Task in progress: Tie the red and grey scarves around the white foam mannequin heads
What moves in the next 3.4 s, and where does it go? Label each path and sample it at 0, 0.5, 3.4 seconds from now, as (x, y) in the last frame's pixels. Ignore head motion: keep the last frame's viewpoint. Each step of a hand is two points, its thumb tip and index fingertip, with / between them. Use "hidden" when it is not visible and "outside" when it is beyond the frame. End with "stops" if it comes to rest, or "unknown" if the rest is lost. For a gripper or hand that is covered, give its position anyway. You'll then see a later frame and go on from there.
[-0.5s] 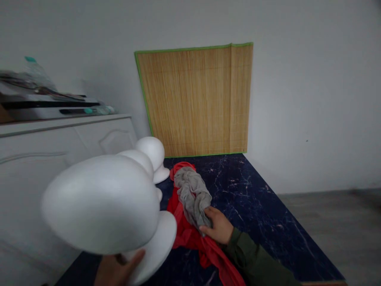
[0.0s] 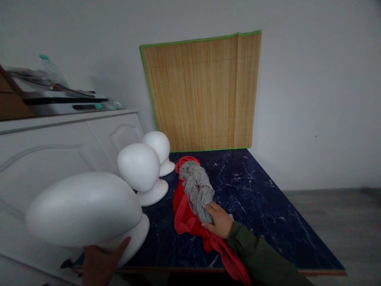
white foam mannequin head: (110, 206) (90, 216) (90, 216)
grey scarf: (197, 189) (197, 189) (211, 186)
right hand: (204, 226)/(203, 207) (204, 227)/(204, 207) (212, 198)/(207, 176)

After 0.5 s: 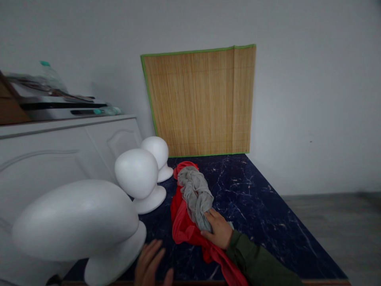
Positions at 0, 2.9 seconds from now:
grey scarf: (196, 195) (211, 192)
left hand: (165, 267)/(162, 249) (212, 148)/(219, 142)
right hand: (203, 235)/(203, 214) (211, 205)/(207, 182)

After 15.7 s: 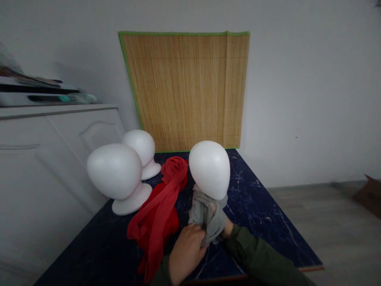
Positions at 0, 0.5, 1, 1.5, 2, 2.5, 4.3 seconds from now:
grey scarf: (206, 214) (204, 214) (229, 215) (231, 217) (229, 216) (178, 200) (187, 215)
left hand: (206, 246)/(207, 244) (169, 199)/(174, 197) (166, 209)/(163, 203) (184, 217)/(182, 217) (162, 180)/(165, 181) (164, 176)/(166, 176) (185, 262)/(197, 257)

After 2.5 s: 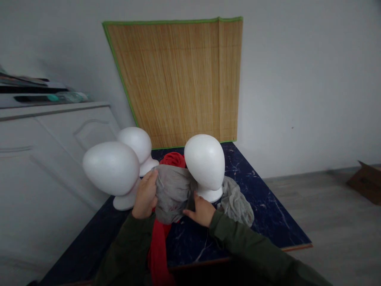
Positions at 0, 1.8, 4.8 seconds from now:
grey scarf: (176, 193) (185, 206) (190, 204)
left hand: (160, 170)/(162, 170) (183, 247)/(195, 242) (189, 214)/(189, 206)
right hand: (185, 215)/(193, 192) (184, 198)/(173, 210) (189, 198)/(186, 196)

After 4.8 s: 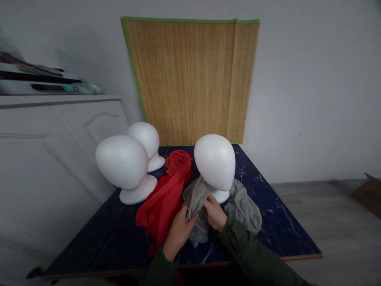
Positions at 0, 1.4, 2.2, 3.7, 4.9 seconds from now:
white foam mannequin head: (215, 165) (215, 165) (215, 165) (237, 138) (241, 138)
grey scarf: (198, 203) (204, 203) (208, 215) (227, 170) (236, 164)
coral red scarf: (168, 193) (168, 193) (168, 193) (174, 171) (222, 208)
left hand: (198, 213)/(197, 204) (219, 243)/(222, 216) (207, 201)/(202, 185) (176, 186)/(171, 184) (189, 195)/(190, 192)
right hand: (199, 197)/(195, 194) (207, 191)/(201, 190) (225, 191)/(224, 189) (242, 154)/(243, 156) (214, 181)/(206, 185)

